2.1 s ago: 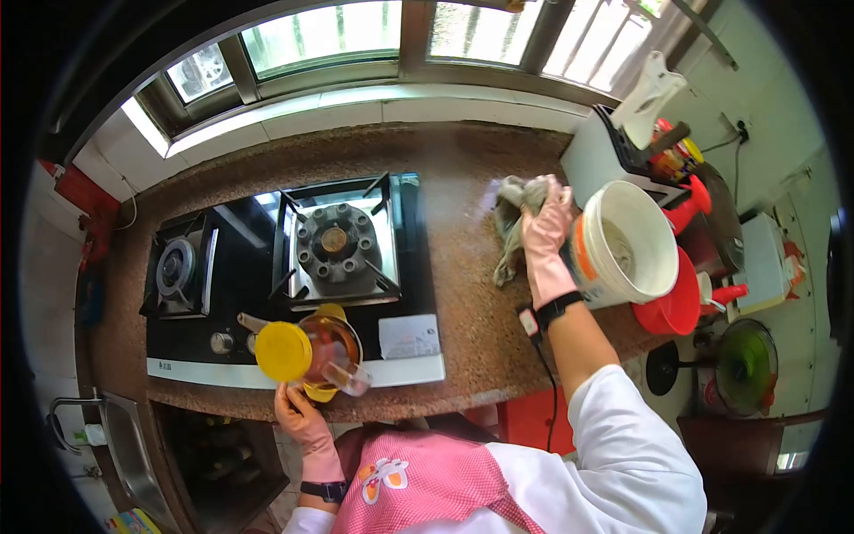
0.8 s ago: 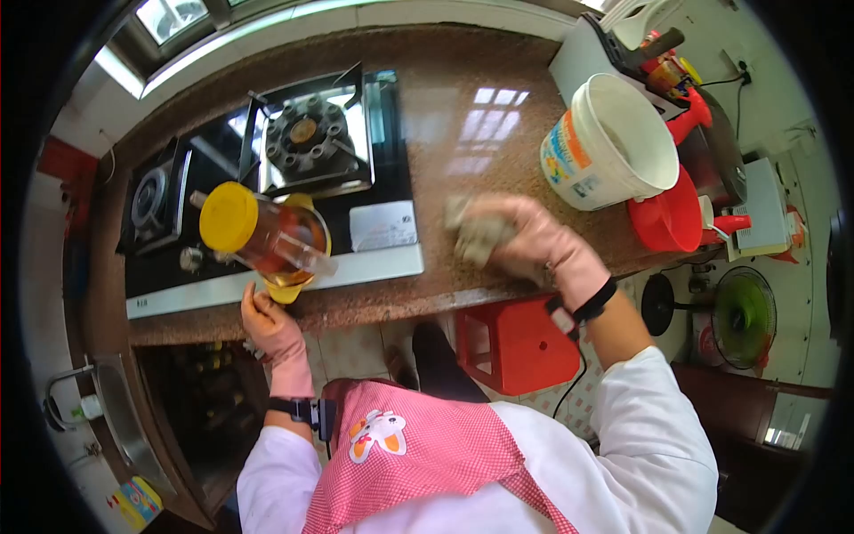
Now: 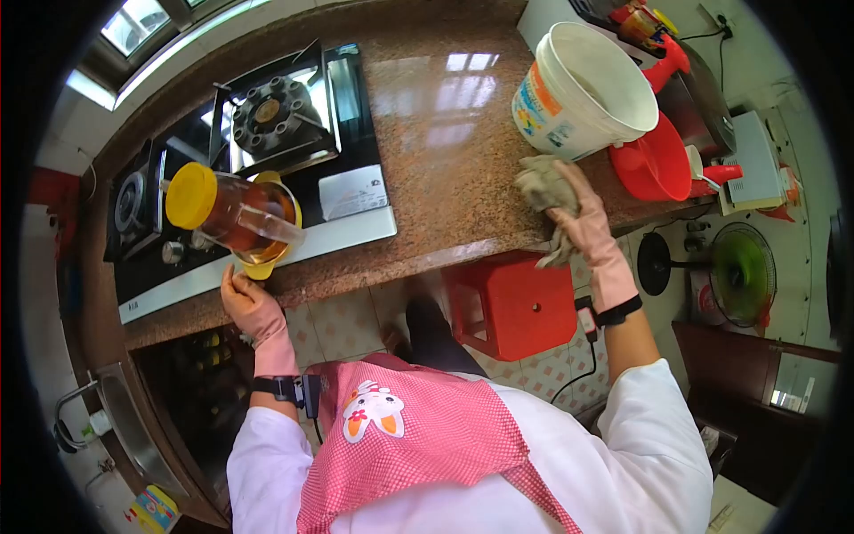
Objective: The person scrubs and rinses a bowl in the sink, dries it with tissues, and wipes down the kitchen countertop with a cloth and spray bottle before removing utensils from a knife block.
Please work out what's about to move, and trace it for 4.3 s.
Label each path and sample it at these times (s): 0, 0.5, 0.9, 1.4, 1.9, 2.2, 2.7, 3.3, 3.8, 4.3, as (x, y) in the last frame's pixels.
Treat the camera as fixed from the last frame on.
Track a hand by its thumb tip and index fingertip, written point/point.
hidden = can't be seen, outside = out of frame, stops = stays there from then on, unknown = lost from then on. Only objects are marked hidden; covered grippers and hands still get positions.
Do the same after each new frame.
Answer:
grey cleaning cloth: (547, 190) (441, 240) (308, 311) (453, 233) (443, 193) (444, 106) (357, 14) outside outside outside
yellow-lidded oil jug with saucer: (233, 214) (238, 221) (238, 221) (238, 221) (240, 217) (240, 216) (242, 225) (249, 233) stops
left hand: (237, 275)/(228, 266) (234, 293)/(232, 281) (233, 372)/(231, 360) (241, 342)/(242, 326) (249, 261)/(244, 258) (252, 260)/(250, 255) (251, 270)/(255, 270) (250, 276)/(257, 275) (253, 281)/(259, 279) (254, 272)/(260, 271)
right hand: (548, 215)/(549, 169) (462, 275)/(426, 238) (331, 335)/(283, 311) (445, 208)/(431, 193) (446, 226)/(435, 171) (451, 114)/(458, 69) (369, 12)/outside outside outside outside

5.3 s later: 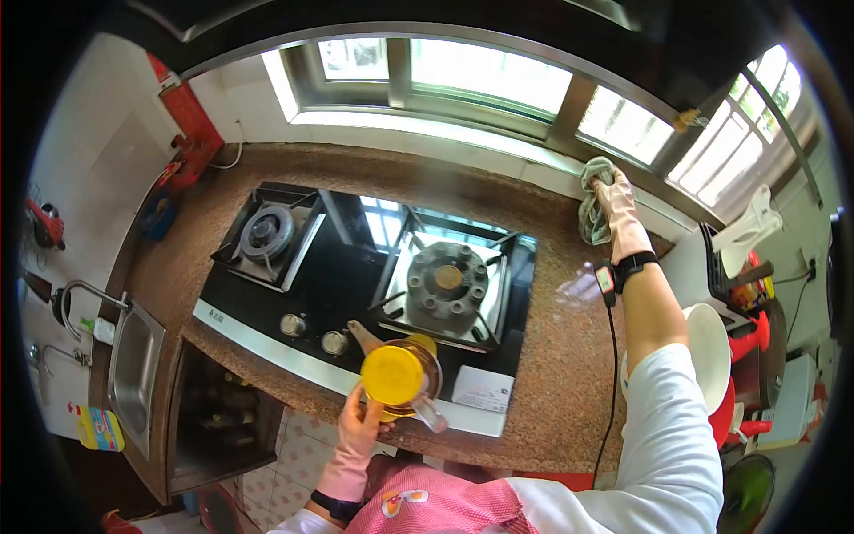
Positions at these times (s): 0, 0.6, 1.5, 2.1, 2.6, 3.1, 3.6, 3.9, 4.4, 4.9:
grey cleaning cloth: (595, 198) (572, 233) (554, 395) (572, 406) stops
yellow-lidded oil jug with saucer: (400, 374) (403, 377) (410, 361) (387, 376) (390, 382) (402, 374) (407, 370) (417, 368) stops
small clear spout cap: hidden hidden hidden hidden hidden (596, 249) (354, 298) (350, 314) (347, 321) (361, 313)
left hand: (379, 398)/(372, 383) (380, 400)/(376, 379) (380, 365)/(385, 362) (369, 393)/(371, 390) (372, 394)/(373, 386) (381, 393)/(374, 378) stops
right hand: (588, 178)/(594, 167) (571, 241)/(574, 218) (560, 429)/(576, 383) (620, 269)/(621, 266) (629, 278)/(629, 274) (595, 253)/(591, 253) (361, 307)/(361, 297) (353, 320)/(353, 311) (348, 330)/(358, 325) (358, 319)/(368, 313)

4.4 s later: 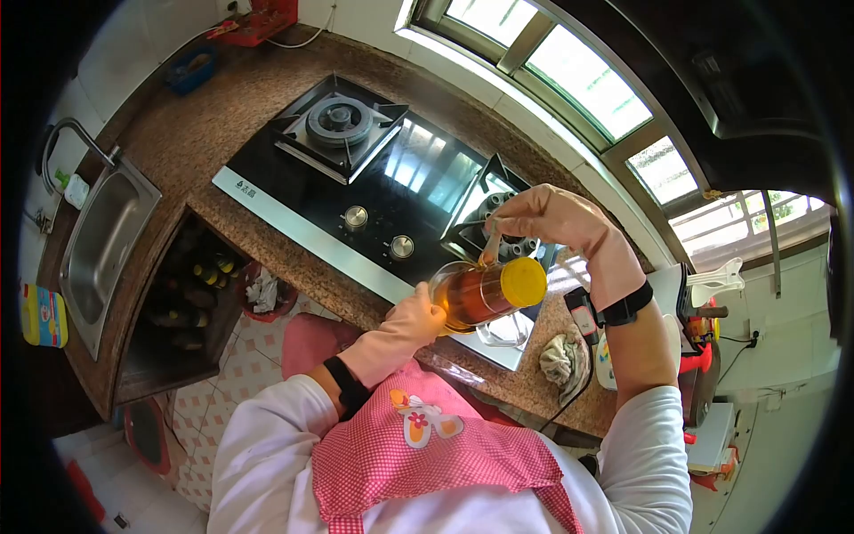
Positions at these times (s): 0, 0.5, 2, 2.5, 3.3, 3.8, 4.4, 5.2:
grey cleaning cloth: (563, 363) (563, 363) (555, 351) (560, 353) (575, 374) (573, 374) (576, 374) (577, 384)
yellow-lidded oil jug with saucer: (480, 292) (483, 293) (478, 300) (523, 343) (596, 281) (603, 252) (608, 248) (612, 247)
small clear spout cap: (492, 226) (497, 224) (457, 230) (508, 275) (600, 226) (606, 201) (614, 202) hidden
left hand: (435, 308)/(423, 300) (434, 307)/(423, 297) (448, 302)/(438, 293) (491, 341)/(484, 328) (575, 286)/(572, 283) (582, 260)/(579, 258) (588, 259)/(575, 252) (531, 382)/(518, 391)
right hand: (501, 233)/(493, 232) (503, 228)/(495, 226) (549, 365)/(580, 333) (562, 371)/(585, 341) (576, 398)/(599, 373) (580, 395)/(595, 373) (581, 395)/(600, 371) (584, 414)/(608, 398)

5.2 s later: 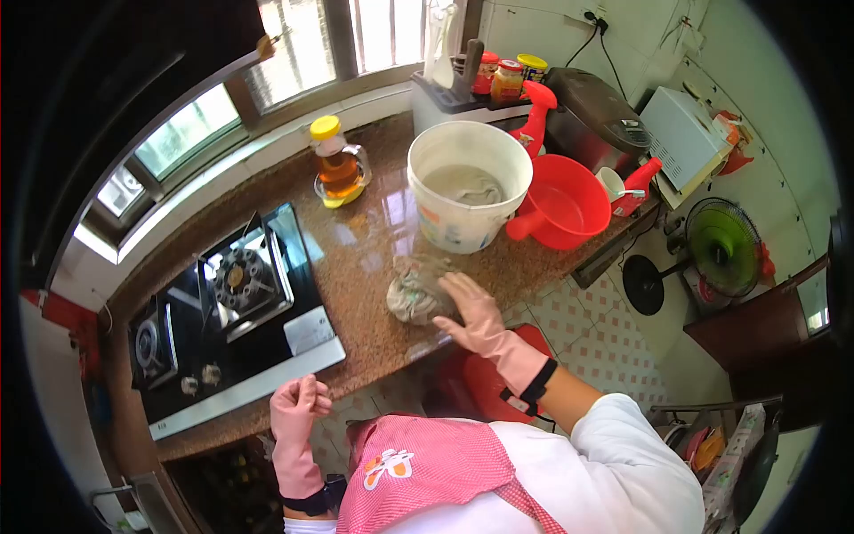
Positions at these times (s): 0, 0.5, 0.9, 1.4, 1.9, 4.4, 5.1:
white plastic bucket: (467, 184) (467, 184) (454, 193) (414, 203) (327, 222) (117, 428) (117, 428)
red plastic water scoop: (563, 202) (563, 202) (563, 202) (563, 202) (563, 202) (563, 202) (599, 285)
left hand: (310, 376)/(320, 388) (303, 433)/(303, 422) (321, 446)/(318, 434) (324, 425)/(315, 408) (272, 310)/(279, 286) (84, 463)/(82, 462) (382, 368)/(392, 353)
right hand: (439, 321)/(444, 280) (491, 199)/(477, 215) (446, 227)/(468, 214) (461, 229)/(473, 209) (441, 179)/(430, 181) (571, 267)/(584, 253) (598, 337)/(605, 337)

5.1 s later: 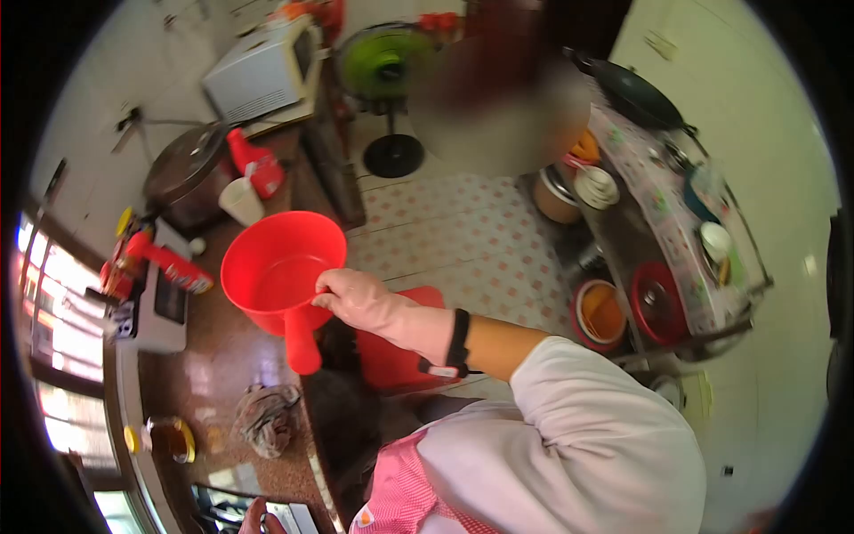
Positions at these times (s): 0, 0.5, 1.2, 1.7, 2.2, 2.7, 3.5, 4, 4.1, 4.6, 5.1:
red plastic water scoop: (284, 271) (678, 191) (738, 235) (732, 223) (734, 226) hidden hidden hidden hidden hidden hidden
red spray bottle: (171, 264) (171, 264) (171, 264) (171, 264) (171, 264) (171, 264) (171, 264) (164, 270) (169, 242) (266, 94) (250, 112)
left hand: (266, 515)/(256, 503) (357, 441)/(345, 429) (500, 322)/(478, 309) (503, 352)/(480, 345) (486, 371)/(470, 368) (406, 382)/(382, 377) (228, 401)/(183, 411) (258, 429)/(219, 438) (261, 424)/(223, 435) (258, 408)/(220, 416) (257, 404)/(220, 414)
right hand: (317, 303)/(323, 292) (680, 224)/(683, 226) (748, 229)/(746, 239) (742, 217)/(739, 220) (756, 147)/(755, 138) (593, 94)/(581, 75) (173, 264)/(168, 237) (162, 275)/(158, 268) (167, 245)/(163, 244) (265, 88)/(268, 82) (251, 111)/(256, 105)

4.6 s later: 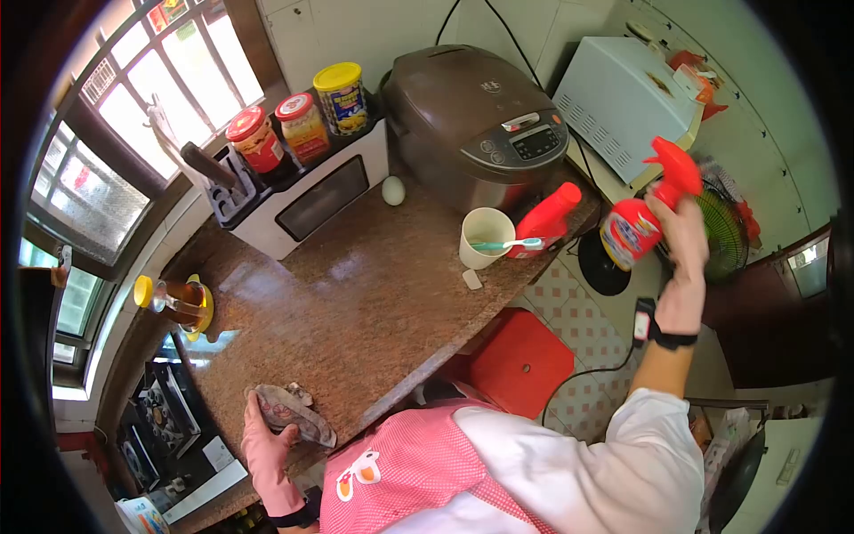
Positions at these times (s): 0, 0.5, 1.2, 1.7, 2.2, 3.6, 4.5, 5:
grey cleaning cloth: (290, 413) (291, 410) (296, 409) (303, 399) (309, 404) (300, 398) (303, 393) (305, 391)
red spray bottle: (647, 211) (601, 162) stops
kitchen knife with brown handle: (211, 167) (211, 167) (211, 167) (211, 167) (211, 167) (203, 147) (261, 355) (249, 368)
right hand: (653, 200)/(659, 192) (598, 154)/(606, 152) (366, 251)/(367, 201) (384, 203)/(382, 190) (208, 380)/(191, 369) (192, 156)/(212, 137) (322, 375)/(298, 382) (237, 286)/(212, 282)

